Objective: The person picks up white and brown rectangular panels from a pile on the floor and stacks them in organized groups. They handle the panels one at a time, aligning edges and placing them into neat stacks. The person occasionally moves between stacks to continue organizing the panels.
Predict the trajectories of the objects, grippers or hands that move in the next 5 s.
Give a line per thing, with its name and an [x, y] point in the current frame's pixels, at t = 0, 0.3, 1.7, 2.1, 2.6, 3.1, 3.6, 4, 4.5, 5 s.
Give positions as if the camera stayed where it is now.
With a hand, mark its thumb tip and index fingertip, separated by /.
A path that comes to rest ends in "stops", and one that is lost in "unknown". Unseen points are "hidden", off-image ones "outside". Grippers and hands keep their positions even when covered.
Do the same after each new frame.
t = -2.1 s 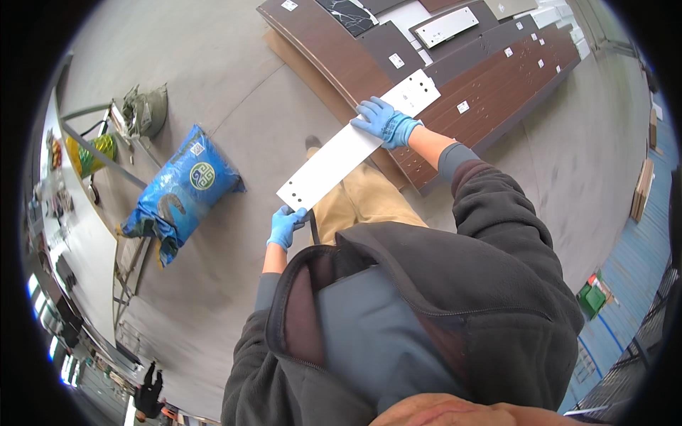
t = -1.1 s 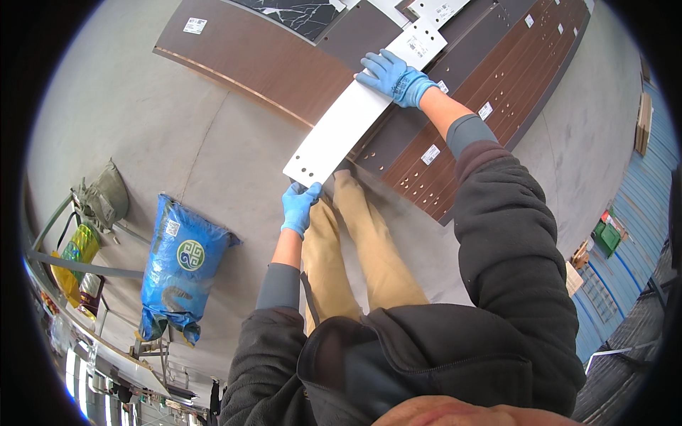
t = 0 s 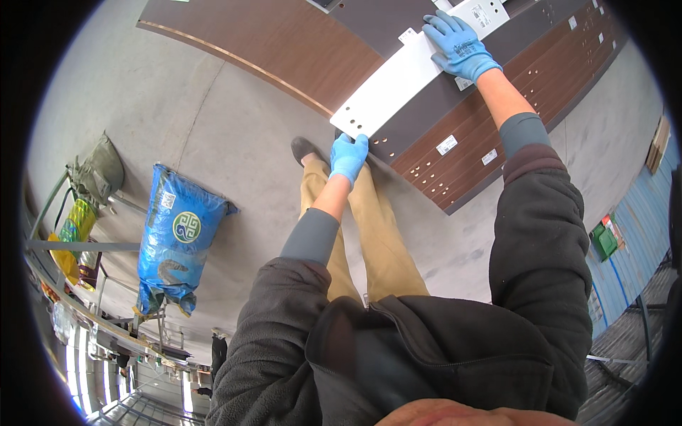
long white drilled panel: [413, 64] [413, 64] [427, 46] stops
left hand: [364, 135]/[357, 142] [361, 135]/[355, 144] [365, 50]/[337, 2] [363, 56]/[331, 7] [363, 57]/[331, 8] [363, 57]/[332, 7] [371, 53]/[341, 5] [259, 52]/[251, 71] [263, 47]/[263, 69] [269, 68]/[250, 78]
right hand: [437, 49]/[425, 25] [436, 50]/[423, 25] outside outside outside outside [400, 24]/outside [347, 69]/[355, 29] [352, 67]/[360, 26] [358, 66]/[369, 29]

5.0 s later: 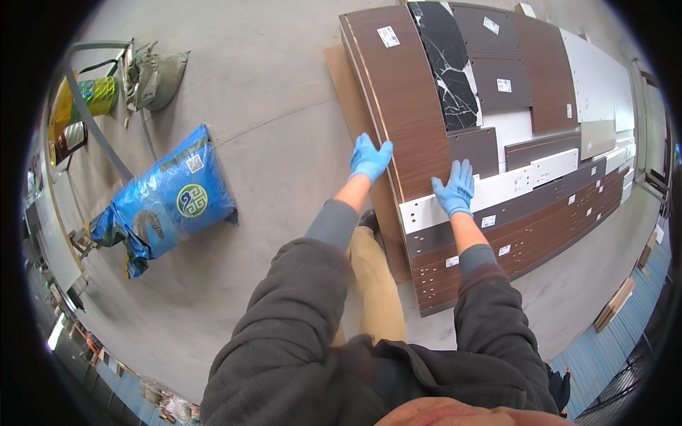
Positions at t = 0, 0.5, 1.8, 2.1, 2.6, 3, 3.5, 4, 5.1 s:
left hand: [390, 144]/[363, 136] [279, 292]/[268, 284] [296, 47]/[291, 48] [345, 22]/[338, 23] [353, 27]/[350, 27] [352, 27]/[351, 29] [352, 28]/[350, 30] [352, 27]/[351, 30] [350, 32]/[339, 35]
right hand: [434, 182]/[455, 162] [407, 270]/[421, 249] [376, 120]/[396, 100] [373, 88]/[398, 66] [359, 82]/[387, 56] [360, 82]/[387, 56] [358, 82]/[386, 55] [366, 68]/[388, 48] [397, 22]/[411, 9]

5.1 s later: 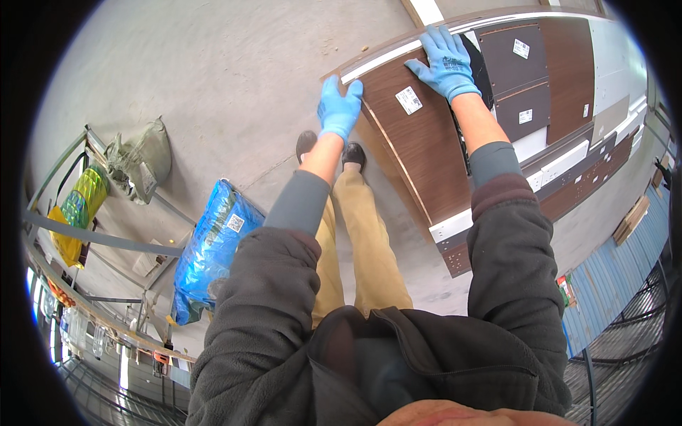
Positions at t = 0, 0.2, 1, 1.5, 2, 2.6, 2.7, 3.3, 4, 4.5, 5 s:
left hand: [356, 84]/[340, 82] [367, 101]/[358, 107] [364, 102]/[360, 113] [297, 145]/[292, 143] [271, 237]/[266, 230] [254, 284]/[248, 273] [256, 293]/[250, 282] [321, 315]/[315, 303] [291, 320]/[285, 313] [323, 328]/[316, 322] [325, 325]/[319, 320]
right hand: [410, 60]/[424, 35] [411, 63]/[431, 35] [400, 87]/[428, 55] [384, 200]/[405, 174] [394, 283]/[403, 270] [379, 305]/[383, 294] [382, 308]/[387, 296] [406, 318]/[407, 309] [414, 299]/[424, 293] [430, 249]/[451, 242] [433, 236]/[455, 230]

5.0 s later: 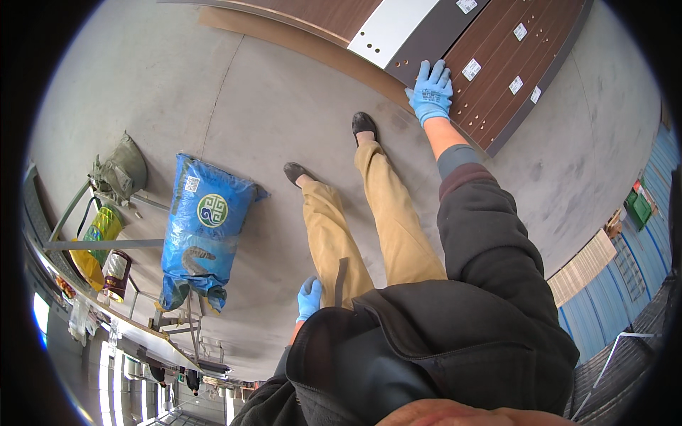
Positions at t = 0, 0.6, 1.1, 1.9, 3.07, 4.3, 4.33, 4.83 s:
left hand: [318, 282]/[314, 279] [316, 277]/[315, 274] [315, 277]/[314, 274] [301, 282]/[303, 272] [276, 334]/[279, 328] [234, 357]/[236, 352] [230, 357]/[231, 353] [187, 362]/[188, 358]
right hand: [408, 90]/[426, 62] [409, 90]/[428, 61] [411, 89]/[430, 61] [365, 153]/[373, 115] [216, 314]/[216, 296] [196, 352]/[193, 346] [195, 352]/[191, 346] [162, 346]/[158, 339]

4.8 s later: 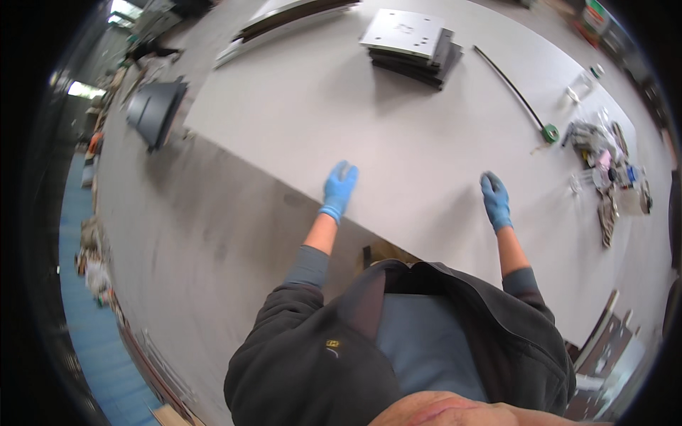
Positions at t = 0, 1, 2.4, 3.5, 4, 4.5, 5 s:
stack of small dark panels with white top panel: [410, 46] [404, 53] [393, 66] [388, 77] [408, 101] [414, 124] [426, 125]
left hand: [356, 169]/[345, 163] [358, 42]/[368, 46] [364, 47]/[377, 51] [364, 49]/[378, 64] [413, 51]/[413, 67] [425, 74]/[430, 80] [420, 76]/[407, 85]
right hand: [483, 179]/[485, 174] [437, 71]/[450, 79] [432, 85]/[441, 98] [436, 92]/[442, 105] [444, 149]/[433, 159] [428, 176]/[421, 166] [429, 178]/[425, 169]

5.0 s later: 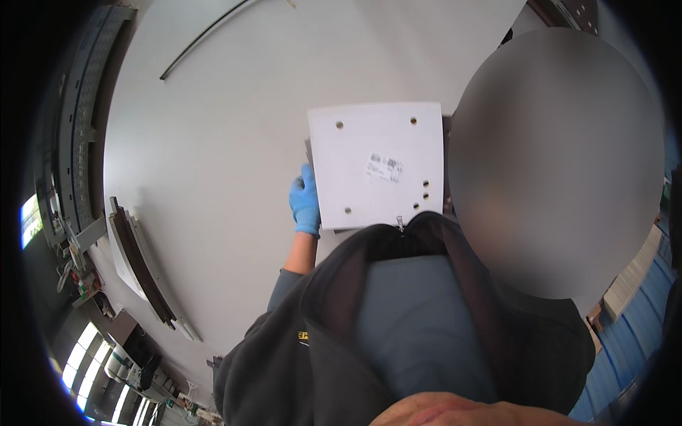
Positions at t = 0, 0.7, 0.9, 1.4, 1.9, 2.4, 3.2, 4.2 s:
stack of small dark panels with white top panel: [378, 166] [369, 174] [382, 186] [425, 185] [522, 136] [587, 103] [608, 54] [583, 15]
left hand: [305, 167]/[312, 179] [280, 147]/[287, 153] [297, 147]/[314, 148] [343, 140]/[356, 133] [486, 72]/[494, 81] [570, 51]/[568, 58] [592, 19]/[587, 24] outside
right hand: [433, 168]/[422, 170] [426, 172]/[423, 173] [427, 175]/[422, 176] [465, 177]/[456, 181] [553, 161]/[544, 163] [609, 138]/[597, 125] [628, 79]/[617, 72] [598, 35]/[589, 31]

